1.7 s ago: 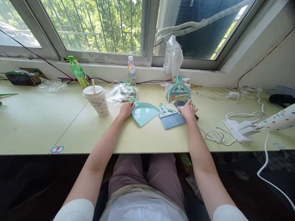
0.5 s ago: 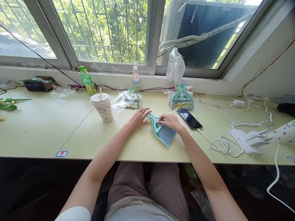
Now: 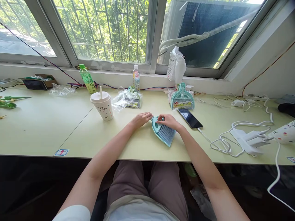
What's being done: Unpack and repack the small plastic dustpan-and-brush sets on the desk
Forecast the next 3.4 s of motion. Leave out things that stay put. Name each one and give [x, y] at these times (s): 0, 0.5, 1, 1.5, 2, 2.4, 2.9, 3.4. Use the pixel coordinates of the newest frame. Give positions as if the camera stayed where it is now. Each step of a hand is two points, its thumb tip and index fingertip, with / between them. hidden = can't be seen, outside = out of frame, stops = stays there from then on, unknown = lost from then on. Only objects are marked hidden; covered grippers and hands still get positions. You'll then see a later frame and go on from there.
teal plastic dustpan: [162, 131] [159, 125] [149, 108] [147, 108] [148, 109] [152, 112] [152, 110] [150, 107]
small teal hand brush: [164, 131] [160, 127] [150, 108] [148, 108] [149, 109] [153, 113] [152, 110] [150, 107]
colorful printed label card: hidden hidden [167, 121] [169, 121] [169, 117] [167, 110] [158, 113] [156, 110]
left hand: [148, 118]/[153, 119] [150, 112]/[150, 104] [144, 111]/[145, 110] [145, 112]/[145, 109] [146, 114]/[146, 108] [153, 118]/[151, 111] [153, 120]/[151, 111] [151, 117]/[149, 110]
right hand: [156, 122]/[158, 122] [156, 117]/[159, 117] [169, 113]/[168, 108] [166, 124]/[165, 115] [168, 120]/[168, 118] [163, 108]/[163, 112] [155, 114]/[161, 122] [158, 112]/[159, 110]

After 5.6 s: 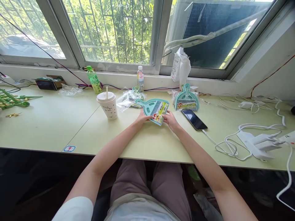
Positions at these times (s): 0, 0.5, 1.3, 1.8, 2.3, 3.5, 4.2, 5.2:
teal plastic dustpan: [154, 109] [154, 110] [155, 111] [155, 111] [156, 112] [158, 109] [164, 105] [160, 109]
small teal hand brush: [155, 109] [154, 110] [156, 110] [156, 110] [156, 111] [159, 108] [164, 105] [160, 109]
colorful printed label card: [160, 112] [160, 113] [161, 114] [160, 115] [161, 115] [164, 111] [169, 108] [166, 111]
clear plastic packaging bag: [126, 99] [126, 99] [126, 99] [126, 99] [126, 99] [127, 98] [133, 101] [133, 101]
right hand: [162, 115]/[164, 111] [162, 114]/[163, 112] [160, 116]/[162, 113] [160, 116]/[162, 113] [161, 115]/[162, 113] [163, 113]/[167, 110] [169, 111]/[171, 108] [166, 113]/[168, 110]

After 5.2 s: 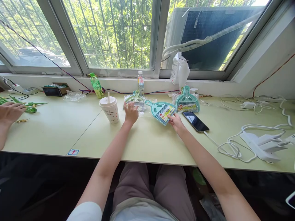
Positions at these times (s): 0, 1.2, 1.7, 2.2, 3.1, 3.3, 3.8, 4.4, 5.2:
clear plastic packaging bag: [134, 105] [135, 108] [136, 108] [134, 105] [150, 98] [154, 101] [158, 103] [159, 106] [161, 106]
left hand: [137, 110]/[140, 108] [132, 110]/[137, 111] [141, 116]/[142, 113] [136, 109]/[136, 110] [141, 106]/[140, 101] [148, 108]/[152, 107] [153, 110]/[157, 110] [159, 115]/[159, 114] [163, 119]/[162, 117]

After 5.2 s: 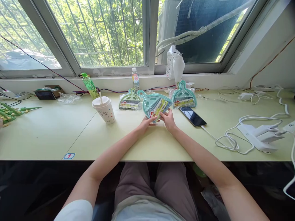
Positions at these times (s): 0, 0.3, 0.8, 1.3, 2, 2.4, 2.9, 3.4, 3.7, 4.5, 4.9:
teal plastic dustpan: [156, 105] [156, 104] [158, 105] [155, 106] [157, 106] [155, 107] [156, 105] [144, 114] [146, 112] [157, 105] [149, 106]
small teal hand brush: [156, 105] [156, 104] [158, 105] [155, 106] [157, 105] [155, 106] [157, 104] [145, 114] [147, 112] [157, 104] [149, 105]
colorful printed label card: [159, 109] [160, 109] [162, 110] [160, 110] [161, 111] [159, 111] [162, 109] [152, 118] [153, 116] [160, 110] [151, 111]
clear plastic packaging bag: [155, 104] [155, 104] [158, 105] [155, 107] [157, 108] [155, 108] [156, 106] [144, 115] [146, 114] [157, 106] [149, 108]
left hand: [158, 117]/[158, 114] [157, 116]/[155, 113] [161, 118]/[161, 116] [144, 106]/[148, 107] [153, 112]/[153, 111] [147, 108]/[150, 111] [149, 118]/[151, 108] [137, 106]/[144, 105] [143, 109]/[150, 110] [153, 116]/[153, 113] [143, 113]/[144, 109]
right hand: [159, 112]/[164, 109] [159, 112]/[164, 109] [161, 111]/[166, 109] [159, 112]/[164, 109] [159, 112]/[166, 109] [158, 113]/[163, 110] [160, 111]/[164, 108] [152, 120]/[150, 115] [153, 118]/[152, 113] [158, 112]/[162, 109] [162, 110]/[159, 112]

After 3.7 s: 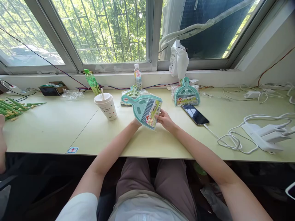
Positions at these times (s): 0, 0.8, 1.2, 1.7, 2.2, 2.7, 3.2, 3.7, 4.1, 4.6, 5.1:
teal plastic dustpan: [147, 109] [158, 102] [150, 103] [152, 106] [154, 107] [159, 104] [157, 102] [158, 102] [151, 108] [134, 101] [133, 99]
small teal hand brush: [148, 109] [158, 101] [150, 102] [152, 105] [154, 107] [159, 104] [157, 102] [158, 102] [151, 107] [134, 101] [133, 99]
colorful printed label card: [154, 114] [161, 108] [153, 108] [153, 110] [156, 113] [159, 110] [156, 109] [158, 109] [151, 113] [135, 107] [134, 105]
clear plastic packaging bag: [147, 110] [158, 103] [151, 105] [153, 107] [155, 108] [159, 105] [157, 103] [158, 104] [151, 108] [135, 102] [133, 101]
left hand: [144, 106]/[152, 107] [155, 113]/[154, 110] [144, 110]/[146, 106] [144, 111]/[148, 109] [149, 115]/[150, 114] [155, 116]/[152, 104] [144, 105]/[145, 108] [125, 110]/[123, 104] [128, 107]/[127, 107] [125, 104]/[122, 103] [137, 110]/[138, 104]
right hand: [154, 115]/[154, 110] [160, 109]/[163, 106] [163, 107]/[161, 109] [165, 105]/[165, 106] [165, 109]/[168, 103] [168, 109]/[171, 107] [165, 108]/[171, 106] [166, 109]/[172, 107] [159, 112]/[163, 109] [145, 104]/[147, 104] [144, 102]/[148, 102]

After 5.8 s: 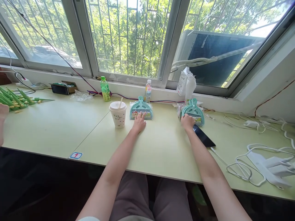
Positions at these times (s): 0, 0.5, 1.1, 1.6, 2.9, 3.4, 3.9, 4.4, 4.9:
teal dustpan-and-brush set with label: [193, 114] [199, 108] [169, 122] [164, 124] [163, 124] [162, 117] [168, 123] [177, 121] [174, 123]
bagged teal dustpan-and-brush set: hidden [202, 118] [194, 115] stops
clear plastic packaging bag: [193, 115] [199, 110] [169, 122] [164, 126] [164, 126] [162, 119] [164, 121] [150, 109] [129, 104]
left hand: [145, 121]/[146, 112] [147, 121]/[148, 112] [159, 120]/[159, 121] [155, 122]/[155, 117] [157, 120]/[156, 118] [151, 114]/[151, 113] [156, 120]/[154, 119] [138, 111]/[140, 109] [138, 111]/[142, 110]
right hand: [182, 116]/[183, 117] [188, 111]/[187, 114] [158, 129]/[159, 130] [183, 129]/[188, 136] [204, 111]/[203, 107] [165, 125]/[164, 131] [172, 124]/[178, 121] [182, 123]/[186, 120] [179, 124]/[183, 121]

